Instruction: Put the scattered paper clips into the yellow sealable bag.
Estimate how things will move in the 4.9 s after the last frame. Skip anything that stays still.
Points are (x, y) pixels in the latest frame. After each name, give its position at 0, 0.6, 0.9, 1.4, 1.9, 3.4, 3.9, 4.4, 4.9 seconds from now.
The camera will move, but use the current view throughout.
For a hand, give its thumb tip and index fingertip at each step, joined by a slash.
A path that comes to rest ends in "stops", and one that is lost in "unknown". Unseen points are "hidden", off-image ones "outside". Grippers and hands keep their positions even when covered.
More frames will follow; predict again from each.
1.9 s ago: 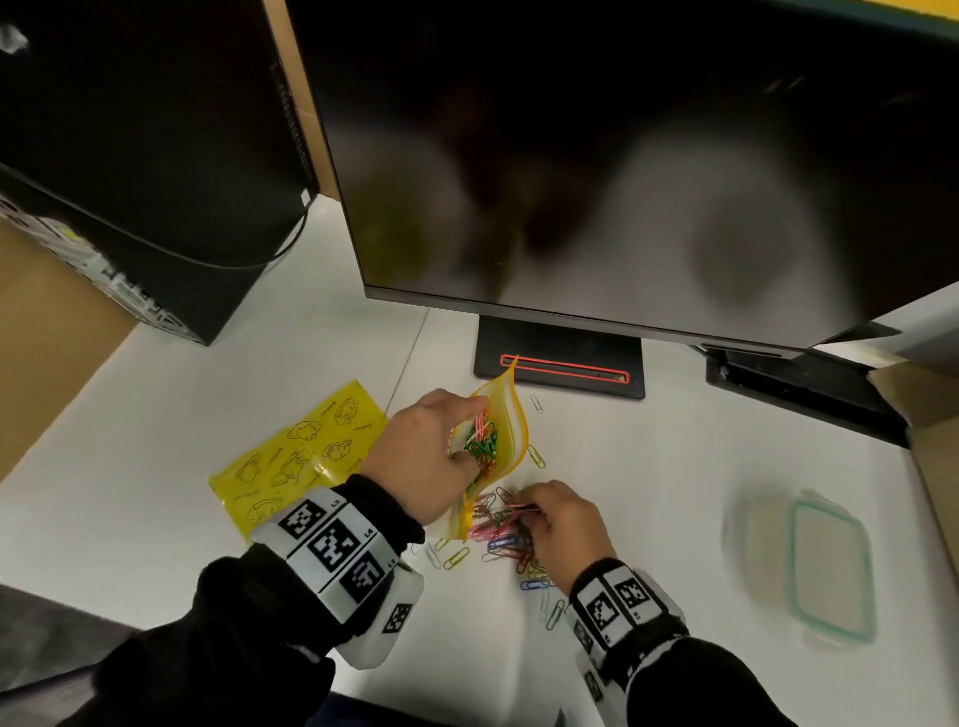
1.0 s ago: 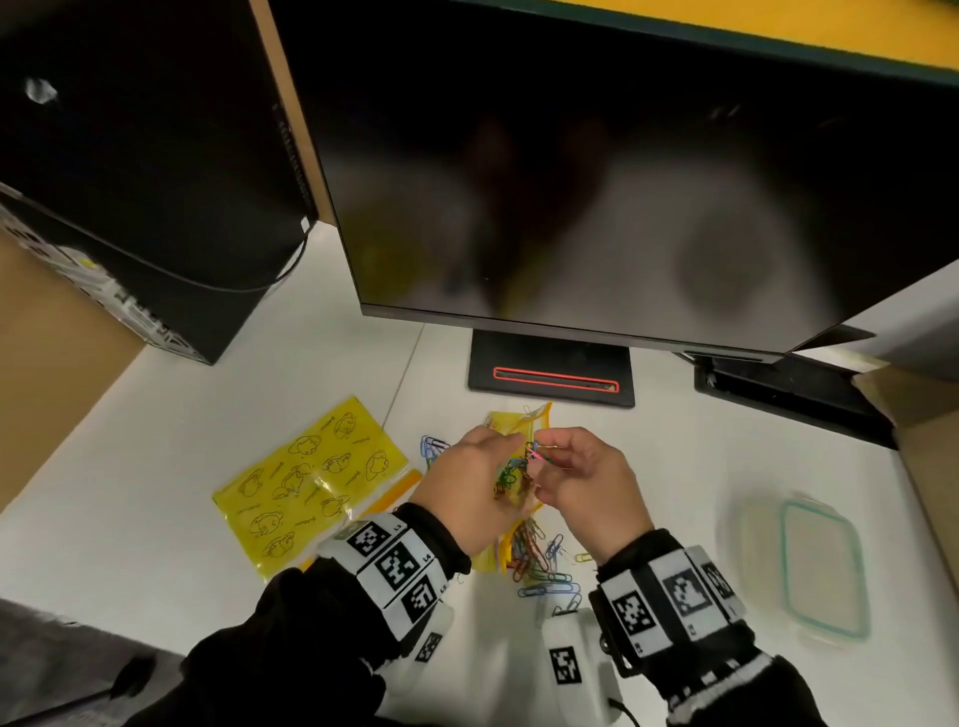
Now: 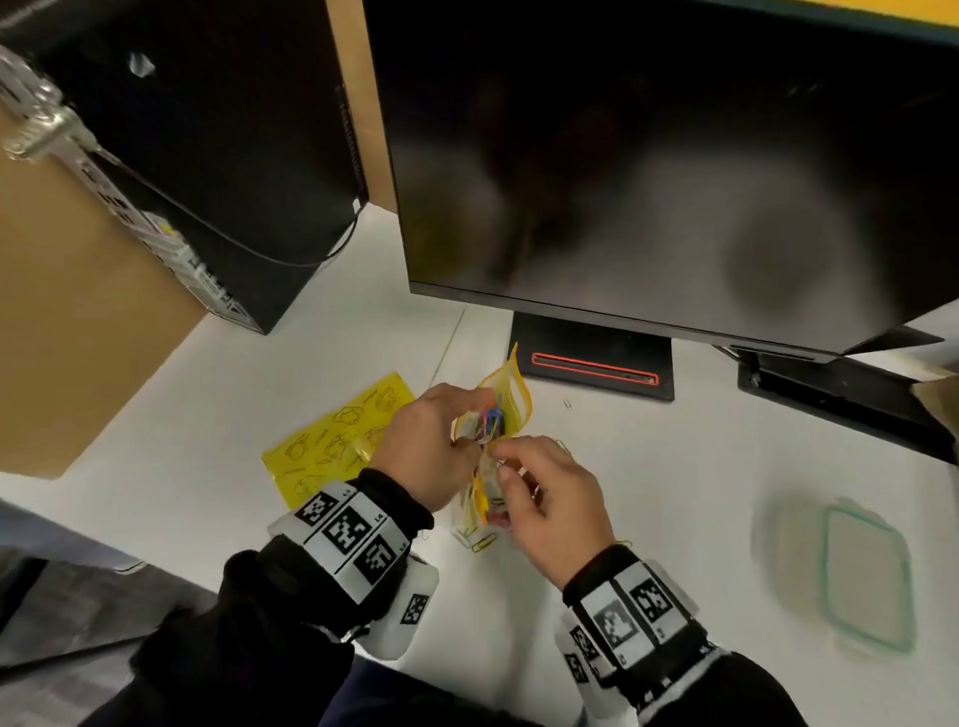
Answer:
yellow zip bag with paper clips: (496, 427) (483, 431) (474, 405) (456, 387) (440, 374) (477, 404) (498, 418) (521, 446) (524, 445)
bunch of colored paper clips: (491, 502) (509, 521) (536, 497) (527, 470) (522, 466) (515, 507) (530, 509) (543, 544) (553, 542)
left hand: (469, 440)/(495, 392) (457, 440)/(478, 392) (442, 408)/(467, 362) (422, 392)/(447, 348) (405, 380)/(431, 338) (449, 402)/(471, 363) (469, 418)/(494, 382) (501, 450)/(528, 409) (512, 461)/(538, 413)
right hand: (501, 469)/(483, 454) (533, 475)/(521, 448) (468, 556)/(422, 518) (451, 528)/(442, 485) (437, 515)/(427, 465) (523, 512)/(506, 474) (519, 531)/(501, 484) (556, 499)/(535, 492) (535, 450)/(530, 436)

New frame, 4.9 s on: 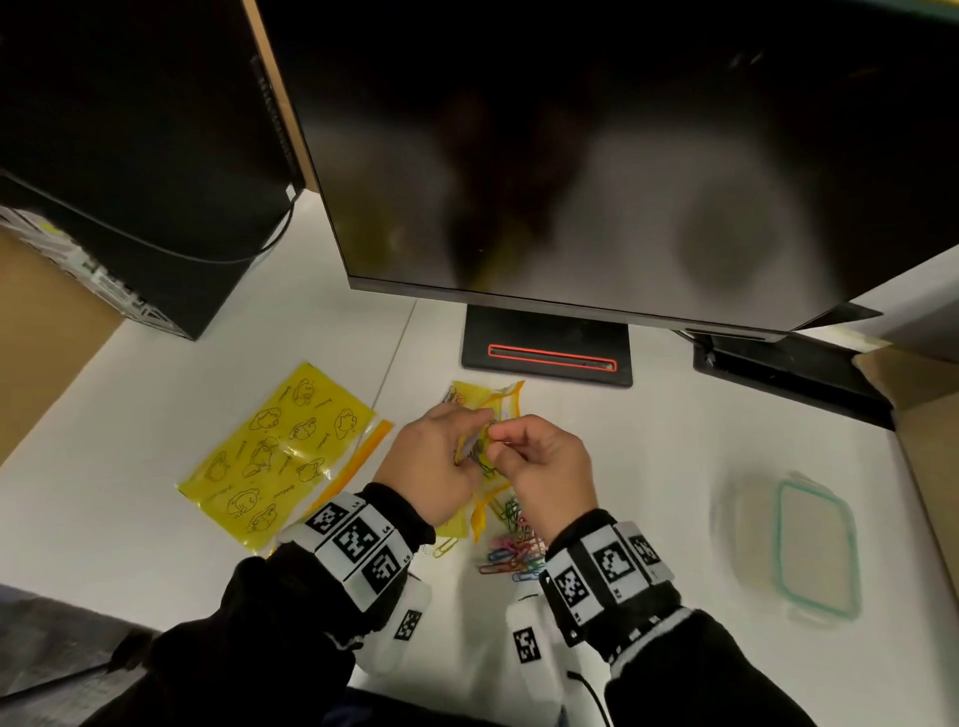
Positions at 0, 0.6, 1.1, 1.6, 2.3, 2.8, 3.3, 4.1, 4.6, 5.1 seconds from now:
yellow zip bag with paper clips: (479, 447) (482, 448) (487, 453) (487, 449) (475, 436) (477, 436) (480, 438) (485, 444) (467, 415) (426, 380)
bunch of colored paper clips: (512, 547) (513, 541) (517, 541) (507, 534) (517, 542) (508, 528) (491, 522) (491, 530) (491, 530) (484, 506)
left hand: (467, 465)/(493, 411) (458, 458)/(485, 404) (465, 467)/(493, 413) (475, 470)/(499, 413) (450, 437)/(471, 387) (449, 438)/(472, 390) (455, 440)/(479, 391) (472, 455)/(494, 399) (441, 420)/(461, 371) (402, 383)/(421, 334)
right hand: (492, 451)/(485, 437) (519, 569)/(517, 482) (538, 514)/(527, 511) (506, 454)/(492, 446) (561, 594)/(565, 545) (497, 553)/(537, 485) (517, 522)/(514, 488) (495, 447)/(501, 443) (540, 421)/(522, 423) (441, 557)/(437, 492)

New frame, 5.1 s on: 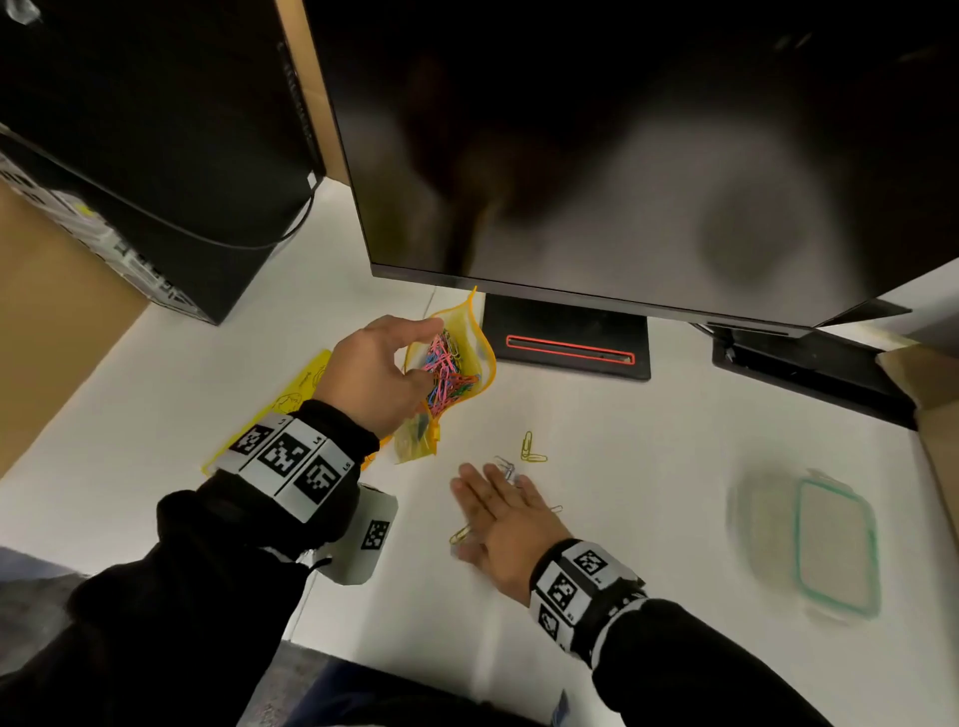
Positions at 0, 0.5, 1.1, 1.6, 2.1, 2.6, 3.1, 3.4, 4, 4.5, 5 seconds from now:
yellow zip bag with paper clips: (448, 367) (480, 400) (512, 430) (518, 440) (527, 444) (523, 435) (517, 433) (506, 425) (507, 426) (511, 431) (512, 435)
bunch of colored paper clips: (502, 495) (506, 521) (500, 532) (500, 529) (526, 540) (526, 540) (516, 525) (495, 529) (494, 532) (502, 538) (504, 550)
left hand: (424, 370)/(443, 322) (451, 401)/(473, 355) (486, 432)/(513, 386) (496, 442)/(521, 392) (509, 453)/(532, 399) (503, 440)/(524, 383) (495, 433)/(518, 379) (485, 424)/(504, 372) (483, 426)/(504, 375) (489, 430)/(511, 377) (500, 439)/(520, 383)
right hand: (458, 543)/(453, 480) (531, 500)/(502, 442) (525, 552)/(511, 514) (539, 572)/(531, 541) (551, 458)/(552, 452) (583, 508)/(582, 489) (547, 537)/(544, 545) (532, 584)/(505, 492) (525, 520)/(506, 501) (542, 522)/(526, 500) (530, 419)/(530, 408)

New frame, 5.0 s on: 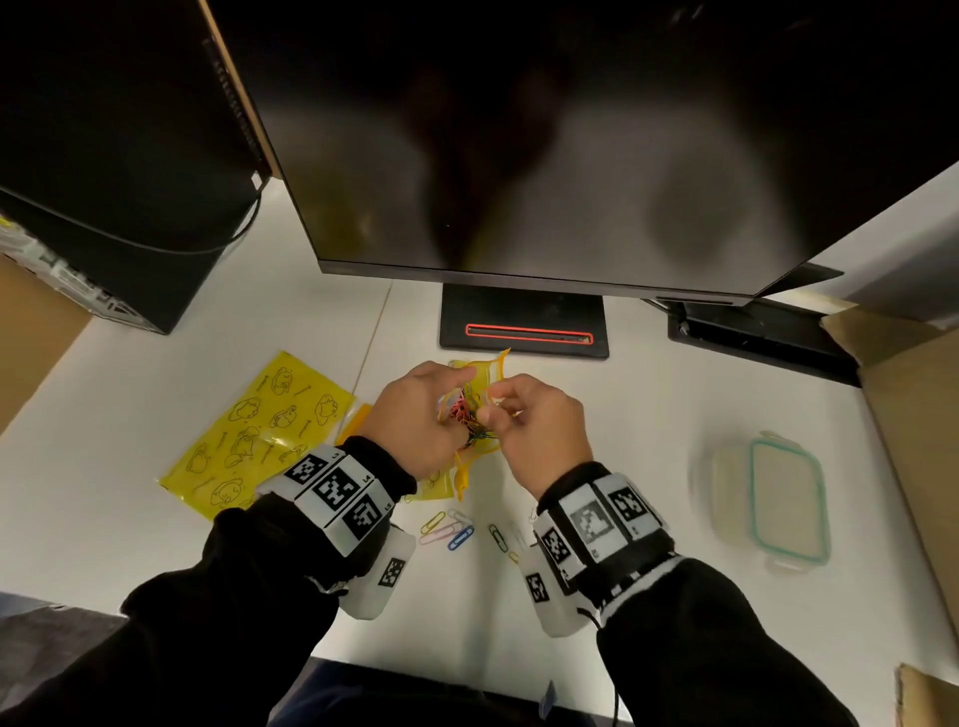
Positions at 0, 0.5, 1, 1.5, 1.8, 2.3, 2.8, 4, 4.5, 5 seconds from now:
bunch of colored paper clips: (465, 532) (465, 532) (465, 532) (458, 525) (471, 524) (492, 521) (487, 526) (478, 513) (489, 513) (489, 513)
left hand: (459, 424)/(476, 368) (444, 415)/(459, 357) (442, 412)/(454, 357) (441, 416)/(457, 360) (435, 415)/(453, 361) (436, 412)/(452, 359) (439, 413)/(457, 360) (446, 415)/(465, 362) (454, 420)/(471, 365) (447, 415)/(464, 362)
right hand: (487, 403)/(488, 392) (557, 539)/(530, 506) (531, 530)/(531, 529) (485, 514)/(485, 513) (428, 593)/(410, 549) (519, 542)/(498, 479) (492, 539)/(489, 493) (521, 579)/(503, 537) (516, 408)/(521, 409) (526, 474)/(520, 477)

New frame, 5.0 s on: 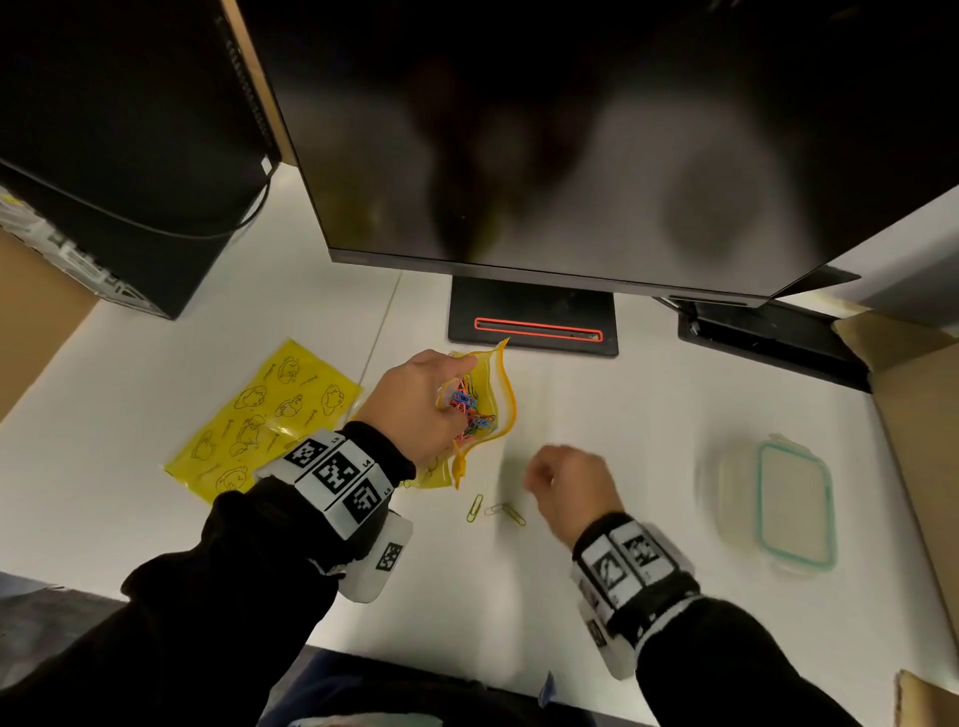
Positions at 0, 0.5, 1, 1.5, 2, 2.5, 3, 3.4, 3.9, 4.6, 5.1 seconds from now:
yellow zip bag with paper clips: (474, 409) (475, 409) (474, 411) (475, 414) (470, 412) (468, 407) (462, 406) (468, 405) (467, 402) (457, 392) (455, 387)
bunch of colored paper clips: (494, 510) (481, 508) (494, 509) (487, 510) (475, 516) (527, 444) (525, 439) (517, 443) (499, 452) (484, 449) hidden
left hand: (456, 410)/(474, 357) (455, 410)/(475, 356) (455, 410)/(473, 357) (460, 412)/(476, 359) (451, 409)/(469, 356) (448, 406)/(467, 354) (439, 406)/(458, 353) (446, 406)/(467, 353) (446, 402)/(465, 350) (437, 394)/(456, 343) (438, 394)/(457, 343)
right hand: (533, 471)/(526, 474) (517, 519)/(518, 495) (517, 506)/(526, 495) (517, 523)/(516, 499) (503, 509)/(481, 499) (513, 510)/(495, 488) (543, 443)/(539, 439) (528, 465)/(530, 440) (516, 460)/(517, 445) (499, 448)/(497, 441) (515, 447)/(514, 444)

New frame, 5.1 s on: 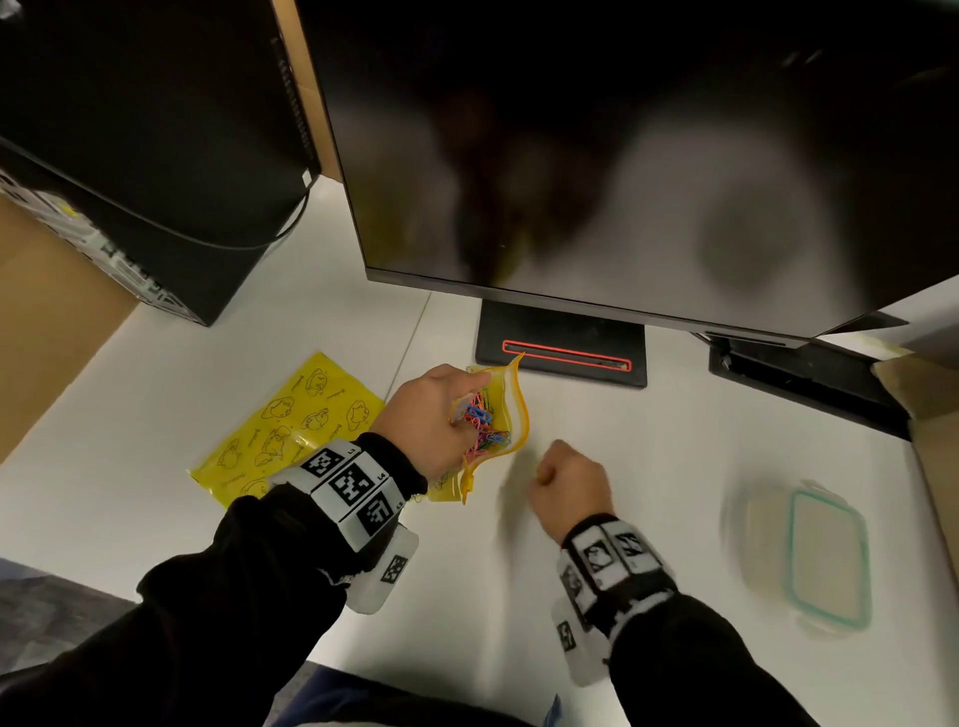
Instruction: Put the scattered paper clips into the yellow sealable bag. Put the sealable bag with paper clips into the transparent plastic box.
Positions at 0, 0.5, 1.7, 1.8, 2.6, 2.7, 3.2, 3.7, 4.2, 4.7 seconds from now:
yellow zip bag with paper clips: (489, 423) (522, 427) (619, 517) (610, 504) (568, 425) (568, 425) (544, 425) stops
empty yellow printed zip bag: (289, 429) (289, 429) (289, 429) (289, 429) (289, 429) (289, 429) (289, 429) (289, 429) (316, 438) (346, 456)
transparent plastic box: (796, 550) (796, 550) (796, 550) (796, 550) (704, 522) (653, 523) (563, 569) (563, 557) (559, 568) (559, 568)
clear lid with teal seal: (829, 558) (829, 558) (829, 558) (829, 558) (726, 515) (672, 526) (578, 569) (594, 545) (672, 479) (679, 510)
left hand: (466, 421)/(488, 370) (497, 438)/(499, 375) (539, 455)/(526, 447) (532, 437)/(517, 433) (518, 473)/(547, 434) (533, 477)/(548, 443) (553, 545)/(525, 534) (576, 501)/(582, 457) (366, 444)/(310, 372) (378, 444)/(336, 413)
right hand: (538, 477)/(537, 473) (552, 445)/(564, 456) (648, 513)/(651, 529) (649, 496)/(652, 512) (683, 511)/(740, 482) (644, 522)/(688, 485) (591, 568)/(627, 568) (621, 564)/(652, 567) (695, 517)/(695, 501) (658, 530)/(656, 506)

